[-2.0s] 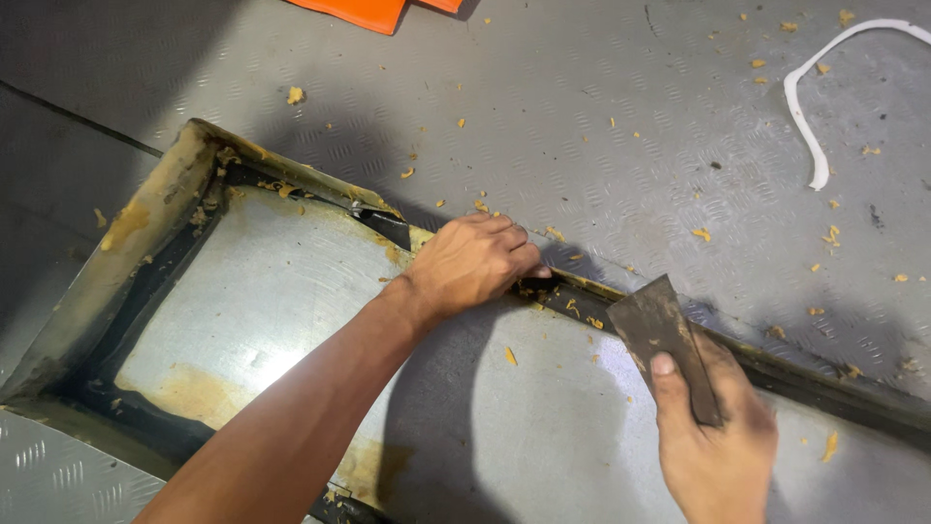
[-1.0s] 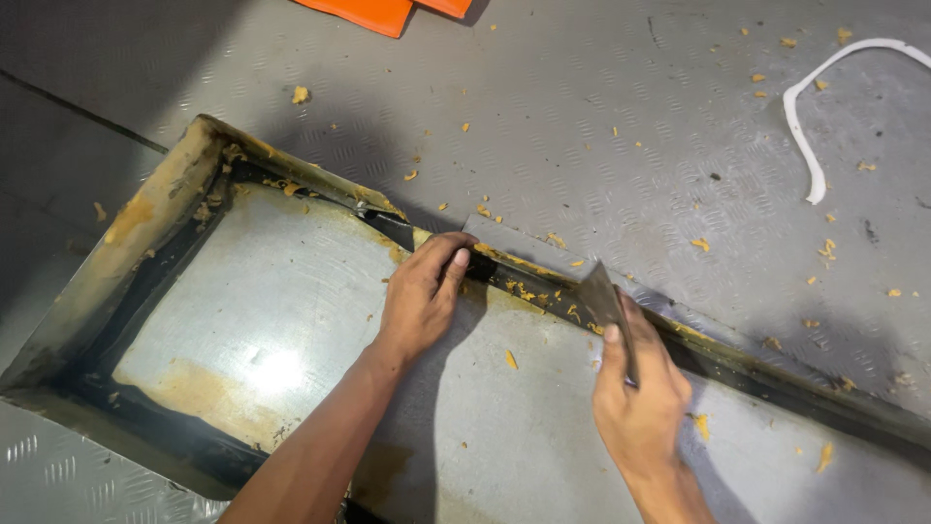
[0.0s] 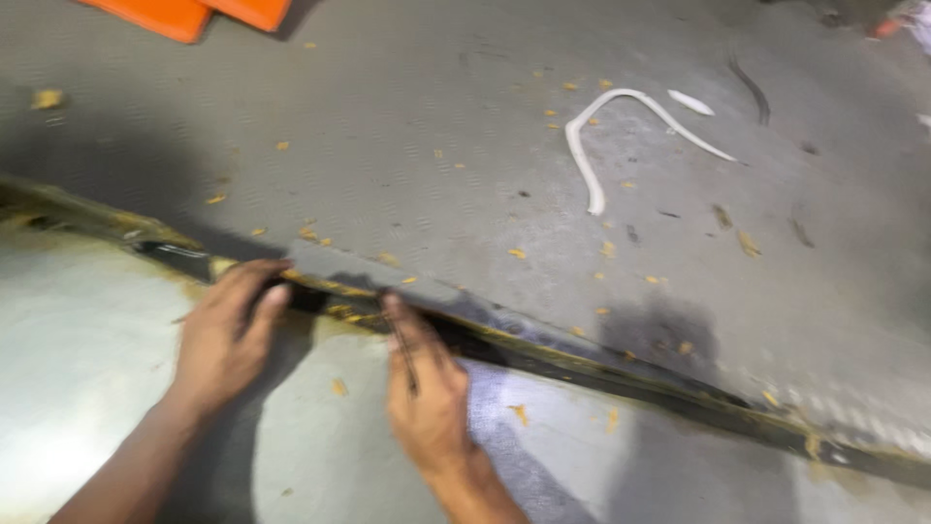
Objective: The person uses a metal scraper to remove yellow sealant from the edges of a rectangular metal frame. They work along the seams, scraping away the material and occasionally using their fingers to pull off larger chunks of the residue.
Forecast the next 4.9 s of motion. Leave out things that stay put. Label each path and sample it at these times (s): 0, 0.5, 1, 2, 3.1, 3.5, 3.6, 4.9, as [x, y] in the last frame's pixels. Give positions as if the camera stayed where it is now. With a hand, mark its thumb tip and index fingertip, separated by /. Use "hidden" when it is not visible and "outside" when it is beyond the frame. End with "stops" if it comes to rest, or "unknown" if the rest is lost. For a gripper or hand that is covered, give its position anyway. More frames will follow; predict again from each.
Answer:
flat metal scraper: [400, 338] [391, 309] [410, 307] [559, 365] [537, 346] [444, 323] [424, 307] [315, 307]
left hand: [283, 287]/[287, 261] [293, 287]/[295, 264] [287, 277]/[295, 258] [309, 291]/[299, 254] [298, 290]/[296, 258] [288, 291]/[299, 253] [288, 291]/[299, 254] [233, 278]/[236, 256]
right hand: [387, 335]/[387, 290] [400, 327]/[398, 294] [401, 314]/[405, 284] [557, 380]/[561, 360] [534, 353]/[546, 331] [434, 320]/[441, 295] [423, 312]/[429, 286] [310, 294]/[301, 263]

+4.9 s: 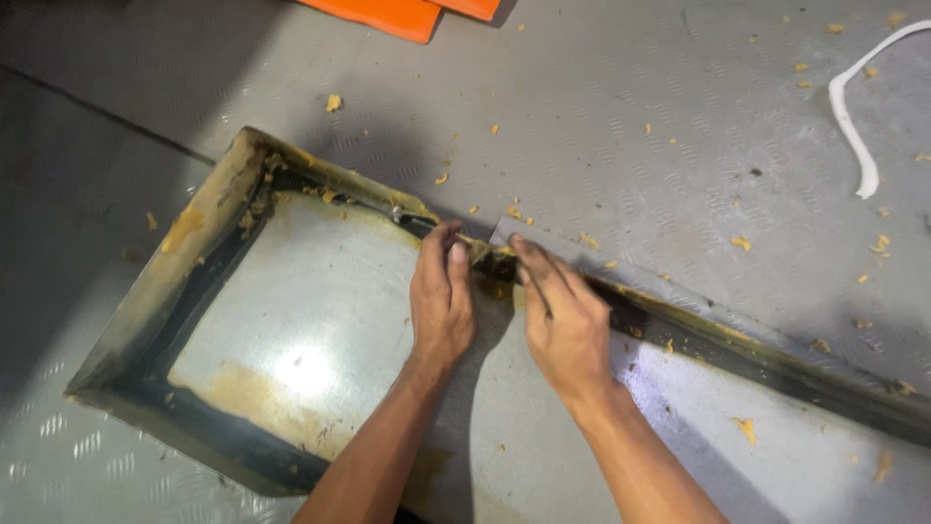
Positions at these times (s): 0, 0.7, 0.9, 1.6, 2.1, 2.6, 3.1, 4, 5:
flat metal scraper: [535, 288] [647, 388] [617, 383] [528, 275] [525, 278] [535, 280] [520, 278] [577, 306] [508, 276]
left hand: [457, 251]/[456, 231] [526, 259]/[517, 246] [516, 255]/[515, 249] [477, 260]/[477, 257] [477, 257]/[464, 250] [482, 252]/[465, 227] [481, 253]/[469, 247] [454, 242]/[449, 253] [444, 251]/[443, 248]
right hand: [530, 275]/[526, 243] [641, 392]/[660, 363] [609, 384]/[620, 354] [565, 305]/[541, 261] [572, 316]/[551, 275] [563, 331]/[549, 283] [554, 312]/[536, 278] [597, 344]/[587, 308] [546, 299]/[530, 267]

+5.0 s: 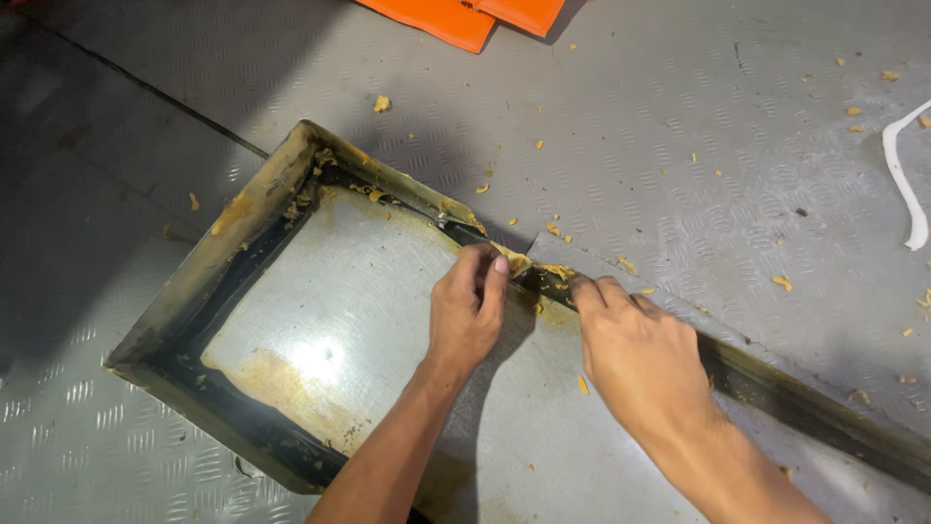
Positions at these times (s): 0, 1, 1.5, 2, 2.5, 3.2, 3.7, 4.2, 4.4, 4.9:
flat metal scraper: [566, 291] [583, 294] [570, 289] [569, 283] [615, 313] [643, 332] [574, 301] [570, 304] [572, 310] [567, 297]
left hand: [501, 259]/[498, 256] [501, 254]/[499, 252] [501, 254]/[500, 256] [498, 253]/[500, 259] [550, 285]/[531, 260] [515, 255]/[503, 258] [590, 322]/[583, 292] [582, 328]/[571, 289] [596, 321]/[573, 281] [575, 303]/[566, 276]
right hand: [604, 318]/[589, 285] [604, 316]/[596, 286] [606, 317]/[595, 292] [600, 314]/[591, 294] [640, 341]/[643, 319] [658, 362]/[667, 325] [612, 350]/[600, 301] [611, 369]/[583, 297] [613, 374]/[589, 296] [605, 350]/[589, 288]

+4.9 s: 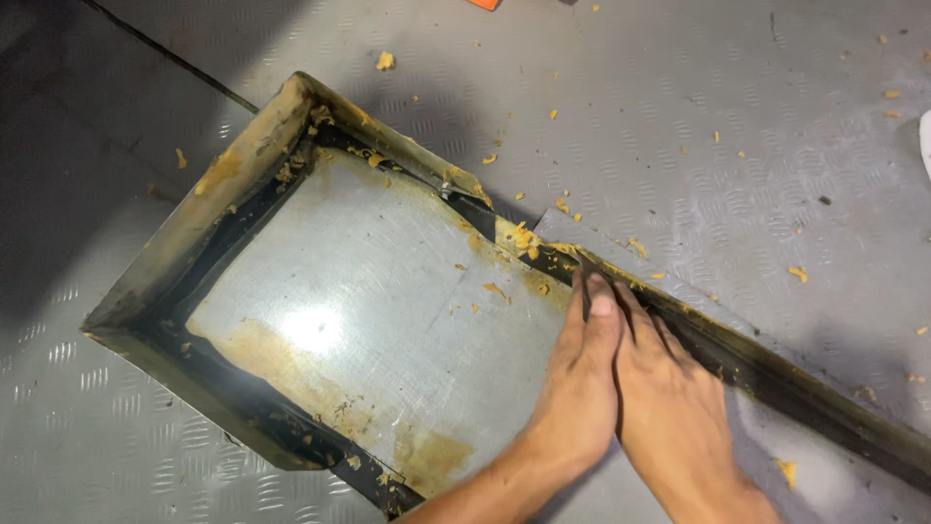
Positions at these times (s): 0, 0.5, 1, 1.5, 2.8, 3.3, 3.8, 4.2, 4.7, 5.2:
flat metal scraper: [585, 291] [576, 292] [566, 287] [565, 273] [558, 275] [553, 282] [558, 304] [681, 387] [669, 379] [613, 308]
left hand: [598, 301]/[583, 268] [587, 300]/[577, 266] [579, 295]/[570, 262] [571, 296]/[576, 266] [564, 295]/[575, 264] [555, 301]/[566, 273] [540, 312]/[564, 289] [567, 270]/[549, 252] [529, 241]/[546, 232] [545, 272]/[567, 237]
right hand: [622, 351]/[609, 283] [619, 353]/[603, 282] [617, 347]/[602, 281] [612, 346]/[596, 285] [603, 342]/[585, 278] [597, 348]/[578, 280] [593, 366]/[582, 302] [699, 425]/[693, 357] [671, 403]/[664, 349] [641, 352]/[628, 300]

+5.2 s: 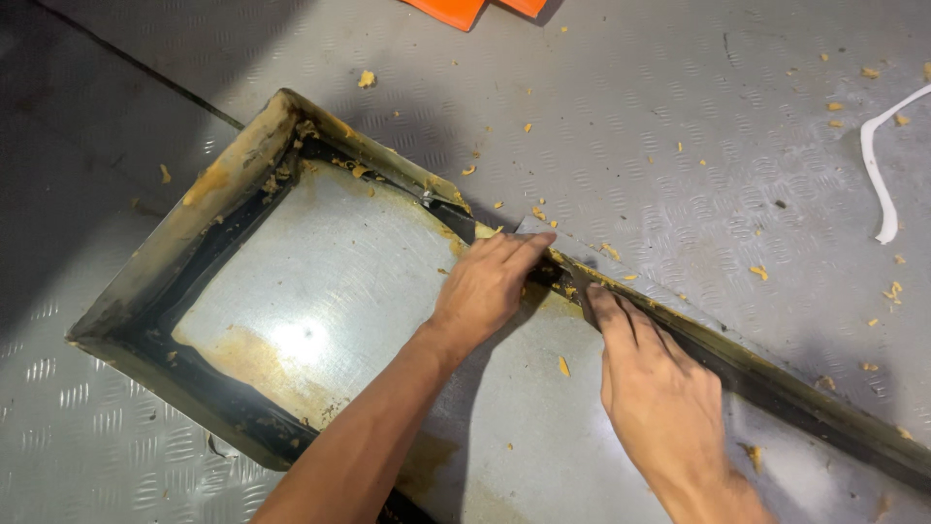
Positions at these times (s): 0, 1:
left hand: [523, 266]/[543, 232] [557, 279]/[545, 250]

